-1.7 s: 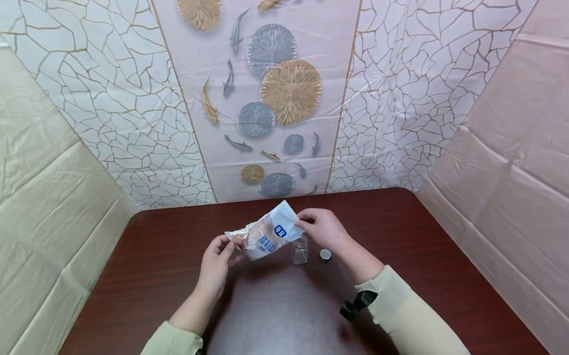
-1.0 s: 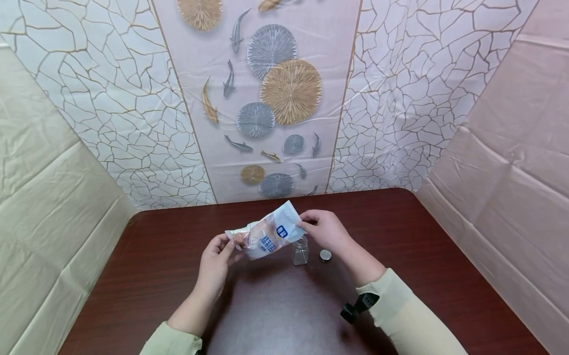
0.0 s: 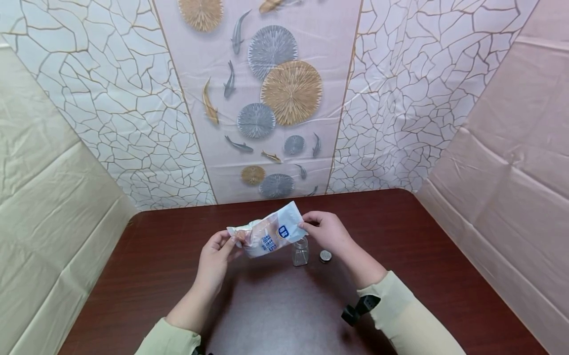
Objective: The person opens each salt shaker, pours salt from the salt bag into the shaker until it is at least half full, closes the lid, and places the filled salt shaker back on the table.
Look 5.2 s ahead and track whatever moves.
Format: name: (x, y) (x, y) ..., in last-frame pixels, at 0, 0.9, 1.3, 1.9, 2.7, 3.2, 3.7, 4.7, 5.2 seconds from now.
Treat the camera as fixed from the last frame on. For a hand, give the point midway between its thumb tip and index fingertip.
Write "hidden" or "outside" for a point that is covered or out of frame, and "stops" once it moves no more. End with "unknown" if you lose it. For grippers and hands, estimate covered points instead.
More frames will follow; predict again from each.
left hand: (243, 235) (245, 232) (245, 231) (246, 230) (246, 227) (246, 226) stops

